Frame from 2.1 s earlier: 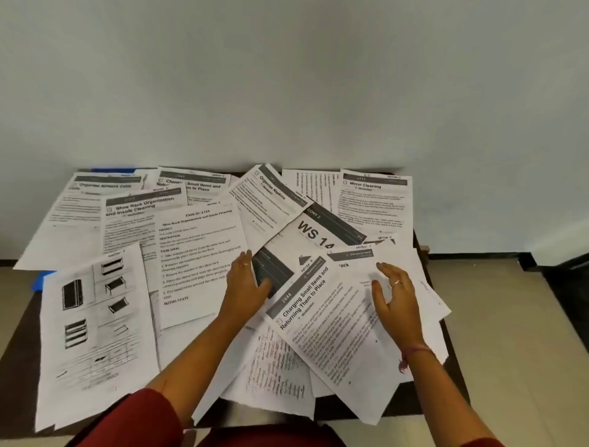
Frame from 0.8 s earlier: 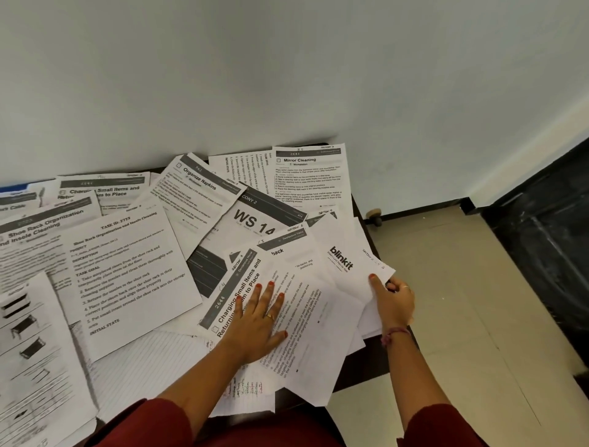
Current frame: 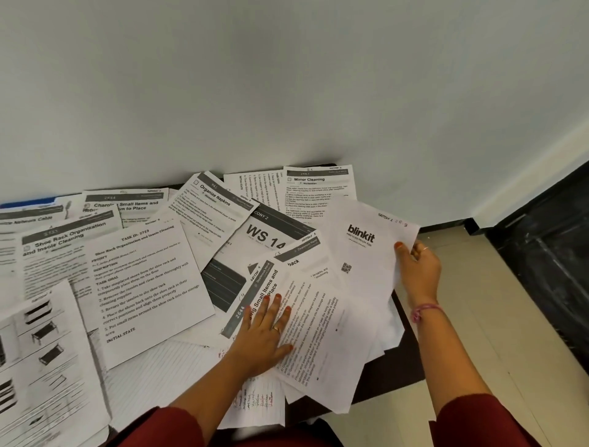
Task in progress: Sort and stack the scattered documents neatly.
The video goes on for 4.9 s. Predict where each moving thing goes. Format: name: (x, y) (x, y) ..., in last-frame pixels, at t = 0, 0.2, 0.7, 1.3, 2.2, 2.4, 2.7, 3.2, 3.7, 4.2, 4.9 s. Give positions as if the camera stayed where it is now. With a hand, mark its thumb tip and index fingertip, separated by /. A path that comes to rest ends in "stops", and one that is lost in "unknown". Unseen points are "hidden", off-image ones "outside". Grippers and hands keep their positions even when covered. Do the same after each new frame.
blinkit logo sheet: (354, 260) (360, 247) (379, 196) (296, 246) (230, 332) (229, 331) (231, 329) (230, 329) (226, 324) (203, 305) (188, 308)
Curtain Tie-back Organization sheet: (313, 263) (313, 263) (313, 263) (313, 263) (313, 263) (313, 263) (313, 263) (312, 267) (314, 266) (325, 265) (329, 207)
left hand: (292, 336)/(277, 306) (289, 337)/(275, 311) (297, 248)/(265, 216) (235, 187)/(239, 188) (193, 287)/(196, 291) (193, 287)/(198, 288) (195, 287)/(199, 287) (192, 288)/(198, 284) (184, 285)/(189, 280) (155, 273)/(161, 268) (139, 270)/(145, 267)
right hand: (399, 245)/(399, 241) (401, 219)/(403, 214) (426, 140)/(425, 135) (346, 176)/(344, 173) (302, 265)/(302, 259) (310, 271)/(323, 259) (307, 271)/(329, 256) (310, 270)/(326, 263) (311, 272)/(331, 263) (328, 237)/(330, 237) (344, 164)/(344, 161)

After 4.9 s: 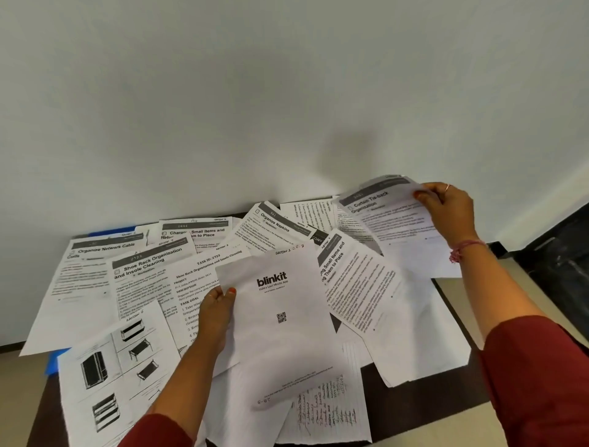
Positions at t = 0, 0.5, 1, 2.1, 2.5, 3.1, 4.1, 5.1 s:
blinkit logo sheet: (282, 323) (282, 316) (288, 316) (289, 319) (290, 325) (291, 336) (273, 346) (266, 342)
Curtain Tie-back Organization sheet: (405, 230) (377, 187) (326, 242) hidden hidden hidden hidden hidden
Task ID 2723 text sheet: (198, 295) (198, 295) (198, 295) (198, 295) (198, 295) (198, 295) (206, 294) (221, 284)
left hand: (232, 289)/(237, 286) (231, 282)/(236, 279) (233, 278)/(240, 275) (238, 279)/(229, 280) (238, 287)/(242, 283) (240, 300)/(240, 295) (208, 317)/(211, 308) (196, 294)/(199, 296)
right hand: (419, 192)/(417, 190) (409, 141)/(406, 137) (350, 204)/(348, 202) (318, 264)/(312, 275) (320, 276)/(314, 274) (312, 264)/(315, 240) (262, 278)/(256, 278) (252, 275)/(245, 277)

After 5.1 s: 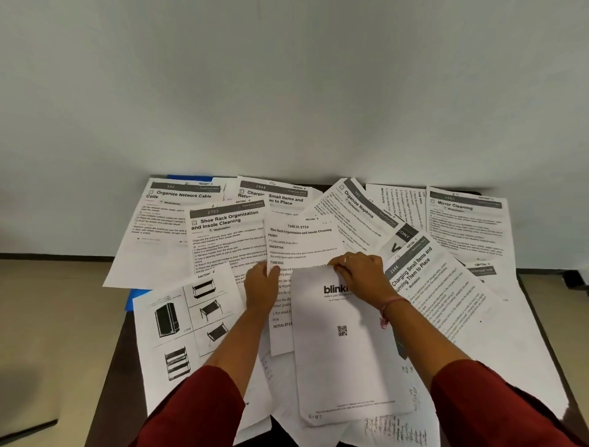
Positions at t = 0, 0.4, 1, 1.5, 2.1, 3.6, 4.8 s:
blinkit logo sheet: (344, 338) (351, 342) (370, 355) (369, 337) (361, 331) (315, 318) (332, 329)
Task ID 2723 text sheet: (299, 263) (315, 260) (357, 263) hidden hidden hidden hidden
Shoe Rack Organization sheet with dark header: (226, 249) (226, 249) (226, 249) (226, 249) (226, 249) (235, 251) (274, 169)
left hand: (276, 268)/(278, 272) (279, 269)/(284, 263) (310, 290)/(318, 282) (314, 298)/(323, 295) (309, 296)/(314, 289) (211, 240)/(181, 241) (232, 132)/(237, 130)
right hand: (338, 263)/(328, 262) (353, 262)/(342, 260) (378, 271)/(369, 268) (380, 259)/(375, 254) (369, 255)/(368, 259) (316, 248)/(312, 248) (338, 251)/(334, 254)

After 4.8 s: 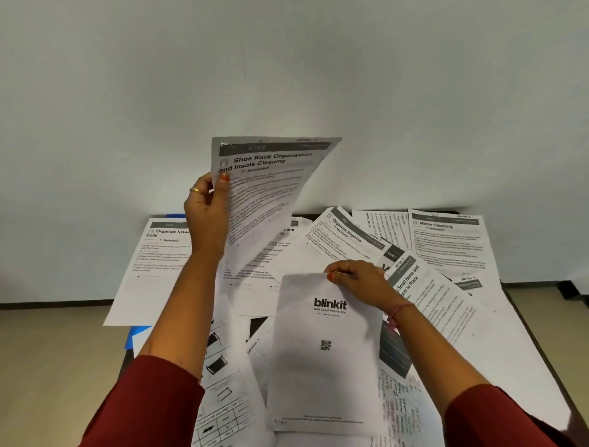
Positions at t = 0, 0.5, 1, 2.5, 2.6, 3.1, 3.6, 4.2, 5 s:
blinkit logo sheet: (327, 349) (372, 364) (377, 368) (350, 340) (354, 341) (353, 338) (354, 338) (358, 337) (358, 349)
Shoe Rack Organization sheet with dark header: (262, 203) (324, 244) (333, 286) hidden hidden hidden hidden hidden hidden
Organize Napkins sheet: (331, 244) (331, 244) (331, 244) (331, 244) (331, 244) (340, 248) (342, 251) (335, 236) (349, 263)
left hand: (224, 174)/(229, 172) (278, 206)/(285, 203) (316, 288)/(323, 287) (329, 277)/(329, 279) (325, 258)/(321, 256) (320, 243)/(301, 230) (321, 250)/(299, 229) (307, 218)/(312, 220) (307, 269)/(311, 262)
right hand: (328, 274)/(323, 276) (369, 278)/(366, 278) (378, 282)/(374, 282) (369, 276)/(365, 276) (370, 277)/(367, 280) (368, 277)/(365, 281) (371, 278)/(366, 280) (372, 274)/(366, 276) (370, 273)/(361, 271)

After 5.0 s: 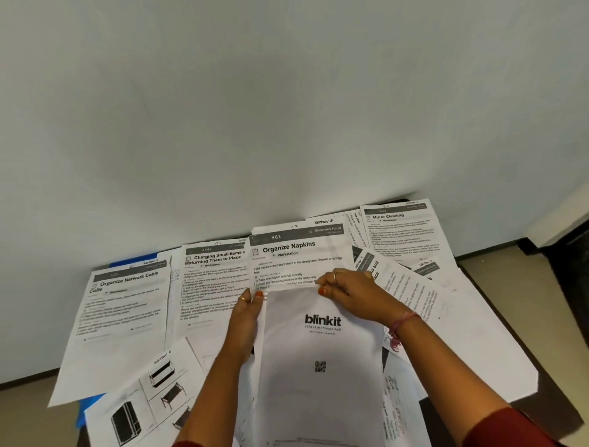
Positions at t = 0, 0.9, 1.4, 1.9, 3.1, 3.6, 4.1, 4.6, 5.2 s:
blinkit logo sheet: (321, 367) (317, 362) (313, 360) (305, 348) (344, 395) (351, 391) (345, 360) (332, 364) (285, 365)
left hand: (261, 292)/(266, 283) (272, 348)/(274, 331) (276, 343)/(271, 330) (260, 333)/(253, 324) (275, 320)/(276, 306) (266, 312)/(284, 321) (312, 356)/(317, 356) (297, 368)/(297, 362) (247, 404)/(239, 384)
right hand: (321, 284)/(314, 283) (308, 283)/(308, 282) (308, 282)/(309, 284) (333, 272)/(336, 249) (372, 376)/(372, 345) (373, 367)/(371, 337) (373, 346)/(375, 325) (358, 359)/(361, 334) (312, 360)/(319, 338)

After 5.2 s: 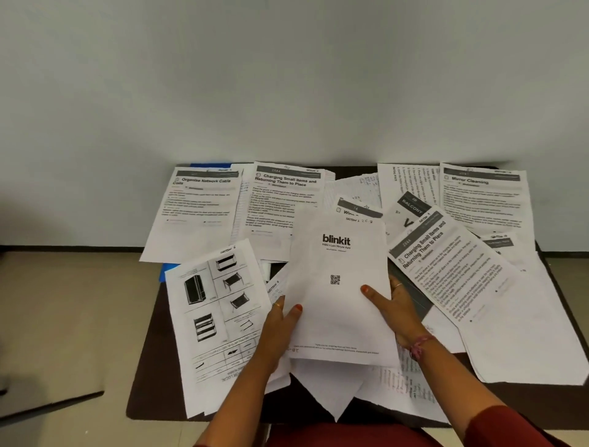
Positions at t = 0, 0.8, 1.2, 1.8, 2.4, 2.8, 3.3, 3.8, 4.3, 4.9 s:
blinkit logo sheet: (336, 284) (301, 303) (295, 312) (298, 321) (302, 316) (341, 306) (396, 330) (383, 315) (374, 313) (369, 298)
shoe rack diagram sheet: (224, 318) (224, 318) (215, 324) (218, 325) (214, 295) (272, 268) (332, 307) hidden hidden hidden
left hand: (299, 303)/(292, 287) (201, 322)/(165, 328) (209, 331)/(172, 330) (198, 323)/(195, 325) (176, 293)/(185, 282) (246, 263)/(253, 254) (332, 299)/(337, 296) (331, 286)/(332, 292) (339, 296)/(335, 295) (328, 284)/(323, 274)
right hand: (362, 287)/(371, 273) (323, 277)/(325, 271) (315, 285)/(318, 282) (318, 290)/(319, 287) (326, 284)/(324, 275) (371, 268)/(369, 252) (422, 301)/(421, 291) (405, 286)/(413, 284) (396, 285)/(408, 278) (400, 281)/(400, 268)

